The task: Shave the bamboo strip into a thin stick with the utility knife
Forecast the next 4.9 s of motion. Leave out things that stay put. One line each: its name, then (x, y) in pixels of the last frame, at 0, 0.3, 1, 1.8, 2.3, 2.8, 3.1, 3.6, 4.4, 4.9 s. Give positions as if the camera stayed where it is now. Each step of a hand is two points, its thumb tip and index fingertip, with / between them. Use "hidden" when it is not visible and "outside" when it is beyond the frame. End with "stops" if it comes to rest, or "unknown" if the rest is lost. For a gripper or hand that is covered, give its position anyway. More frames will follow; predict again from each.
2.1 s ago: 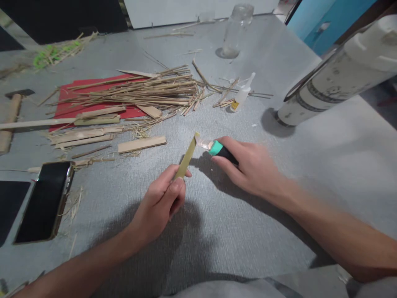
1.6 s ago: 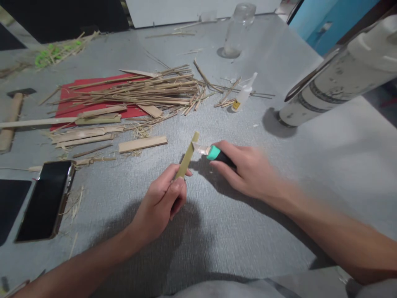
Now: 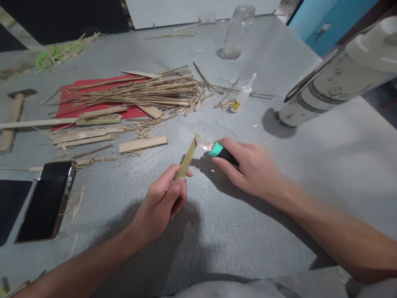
teal and black utility knife: (223, 153) (223, 152) (219, 159) (222, 155) (216, 165) (216, 165) (213, 169) (218, 159) (216, 163) (214, 165)
right hand: (211, 161)/(214, 158) (211, 160)/(215, 158) (208, 165)/(213, 164) (210, 163)/(215, 161) (206, 170)/(211, 167) (207, 170)/(212, 167) (205, 172)/(210, 170) (208, 167)/(212, 164) (206, 168)/(213, 169) (205, 171)/(212, 170)

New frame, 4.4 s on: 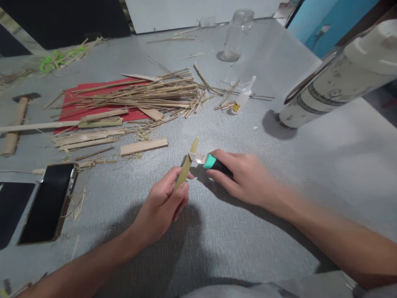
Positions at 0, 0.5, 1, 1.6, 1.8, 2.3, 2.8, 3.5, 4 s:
flat green-backed bamboo strip: (184, 175) (184, 176) (184, 176) (185, 178) (185, 179) (186, 185) (185, 182) (183, 177) (184, 177)
left hand: (188, 180)/(190, 182) (191, 181)/(193, 183) (191, 182)/(193, 184) (193, 184)/(194, 185) (193, 184)/(194, 185) (196, 188)/(195, 187) (189, 181)/(186, 197) (185, 178)/(188, 189) (185, 178)/(188, 190)
right hand: (206, 171)/(214, 171) (206, 173)/(212, 172) (206, 174)/(213, 173) (205, 176)/(213, 174) (205, 176)/(214, 175) (204, 177)/(214, 175) (205, 178)/(209, 175) (209, 168)/(212, 165) (207, 175)/(208, 170)

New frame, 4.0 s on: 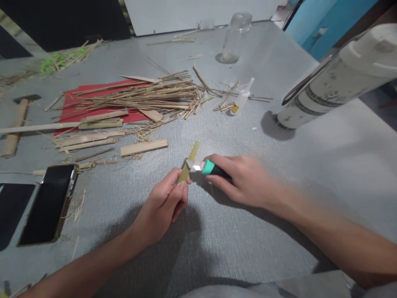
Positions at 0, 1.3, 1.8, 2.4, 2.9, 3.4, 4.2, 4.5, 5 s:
flat green-backed bamboo strip: (184, 177) (184, 176) (183, 177) (184, 176) (183, 177) (183, 177) (181, 177) (180, 176) (186, 187)
teal and black utility knife: (215, 170) (215, 168) (223, 156) (212, 177) (224, 154) (219, 162) (222, 159) (218, 165) (229, 150)
right hand: (206, 176)/(208, 170) (206, 174)/(210, 171) (211, 164)/(215, 162) (204, 180)/(208, 175) (212, 163)/(218, 162) (210, 168)/(214, 166) (209, 167)/(214, 164) (209, 171)/(210, 166) (215, 157)/(218, 155)

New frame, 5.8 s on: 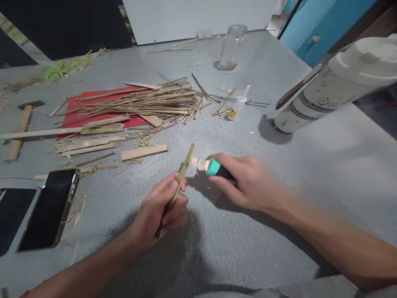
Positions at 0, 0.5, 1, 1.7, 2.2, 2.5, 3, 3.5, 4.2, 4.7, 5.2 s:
flat green-backed bamboo strip: (177, 188) (177, 189) (177, 189) (176, 191) (177, 191) (179, 193) (177, 191) (178, 198) (177, 199) (179, 200) (179, 196)
teal and black utility knife: (220, 171) (214, 175) (224, 157) (215, 174) (225, 156) (223, 158) (226, 160) (218, 169) (218, 174) (212, 182) (215, 173)
left hand: (178, 178)/(183, 194) (178, 178)/(183, 194) (180, 178)/(185, 194) (180, 175)/(185, 191) (180, 176)/(184, 193) (181, 179)/(186, 197) (180, 178)/(186, 192) (181, 183)/(183, 202) (180, 186)/(185, 206) (197, 201)/(197, 201) (195, 199)/(194, 199)
right hand: (208, 176)/(209, 168) (206, 178)/(208, 172) (213, 163)/(217, 164) (205, 176)/(207, 171) (211, 163)/(219, 166) (211, 165)/(220, 168) (211, 165)/(221, 167) (207, 174)/(215, 174) (206, 181)/(215, 177) (202, 187)/(209, 182) (202, 181)/(211, 177)

